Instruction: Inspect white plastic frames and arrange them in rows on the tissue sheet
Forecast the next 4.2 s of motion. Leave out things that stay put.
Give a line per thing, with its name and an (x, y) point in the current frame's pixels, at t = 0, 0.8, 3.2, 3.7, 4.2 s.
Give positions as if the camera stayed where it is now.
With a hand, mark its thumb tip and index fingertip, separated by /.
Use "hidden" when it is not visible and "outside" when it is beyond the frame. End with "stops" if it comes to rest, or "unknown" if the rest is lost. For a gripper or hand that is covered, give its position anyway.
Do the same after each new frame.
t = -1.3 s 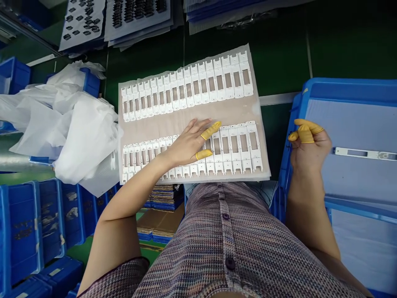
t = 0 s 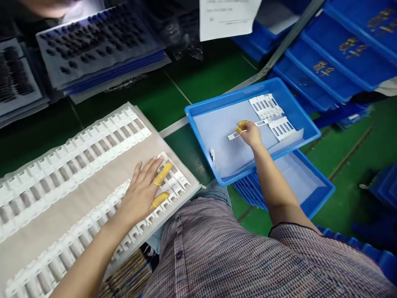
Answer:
pair of white plastic frames: (243, 131) (243, 131) (152, 162) (143, 174) (136, 188)
pair of white plastic frames: (257, 105) (257, 105) hidden (230, 127) (230, 127)
left hand: (169, 194)/(169, 165) (217, 154)/(218, 153) (165, 194)/(169, 153) (146, 210)/(157, 175) (128, 235)/(144, 207)
right hand: (234, 129)/(234, 125) (255, 126)/(254, 124) unknown

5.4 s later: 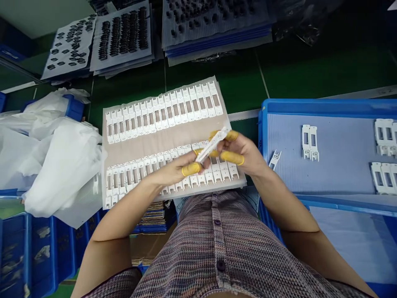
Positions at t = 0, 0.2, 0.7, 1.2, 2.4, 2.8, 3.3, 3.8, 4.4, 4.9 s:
pair of white plastic frames: (212, 145) (202, 126) (204, 128) (204, 129) (200, 130) stops
pair of white plastic frames: (310, 142) (310, 142) (310, 142) (310, 142) (233, 138) (219, 150) (215, 149) (187, 137) (160, 143) (162, 143)
left hand: (205, 163)/(213, 164) (205, 138)/(200, 125) (199, 137)/(198, 119) (190, 140)/(192, 127) (269, 164)/(260, 136) (230, 176)/(243, 164) (223, 187)/(238, 165) (187, 155)/(192, 150) (157, 146)/(153, 130) (153, 141)/(159, 138)
right hand: (221, 156)/(218, 142) (250, 137)/(249, 125) (265, 139)/(265, 131) (322, 135)/(329, 130) (247, 146)/(251, 139) (229, 151)/(230, 151) (225, 150)/(224, 153) (235, 146)/(232, 142) (243, 145)/(244, 140) (238, 143)/(240, 139)

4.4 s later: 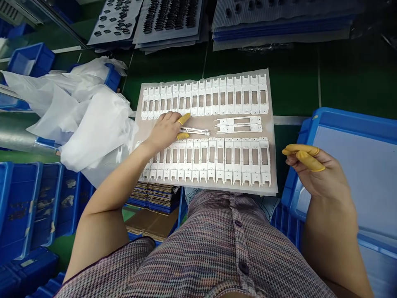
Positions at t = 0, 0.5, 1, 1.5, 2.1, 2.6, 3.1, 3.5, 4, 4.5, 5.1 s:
pair of white plastic frames: outside outside outside outside outside outside outside (260, 160) (238, 161) (232, 158) (229, 152)
left hand: (189, 133)/(188, 116) (187, 127)/(192, 125) (188, 130)/(190, 125) (188, 127)/(188, 127) (189, 131)/(193, 132) unknown
right hand: (295, 154)/(294, 149) (290, 151)/(289, 146) (293, 151)/(290, 147) (291, 152)/(290, 148) (370, 160)/(355, 158) outside outside (271, 170)/(276, 169) (239, 153)/(243, 155) (229, 147)/(234, 148) (230, 178)/(221, 153)

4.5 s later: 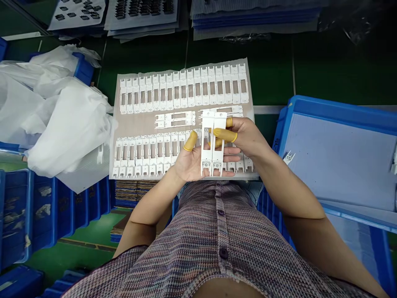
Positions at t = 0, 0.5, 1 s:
pair of white plastic frames: (213, 144) (211, 139) (200, 144)
left hand: (200, 128)/(234, 141) (222, 167)/(229, 157) (212, 166)/(223, 152)
right hand: (209, 133)/(216, 136) (213, 164)/(204, 142) (207, 155)/(200, 142)

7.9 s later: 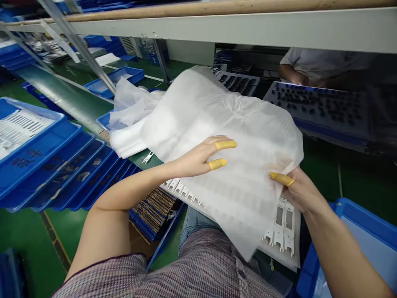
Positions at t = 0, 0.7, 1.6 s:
white tissue sheet: (226, 153) (243, 164) (234, 173)
left hand: (229, 162)/(237, 148) (183, 147)/(180, 136) (177, 153)/(178, 146)
right hand: (263, 173)/(265, 159) (302, 181)/(318, 171) (292, 190)/(297, 178)

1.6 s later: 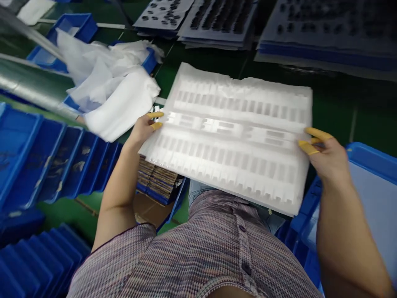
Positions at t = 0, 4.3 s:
white tissue sheet: (230, 137) (246, 153)
brown cardboard sheet: (151, 211) outside
left hand: (162, 126)/(162, 117) outside
right hand: (296, 144)/(304, 129) (265, 207)/(258, 191)

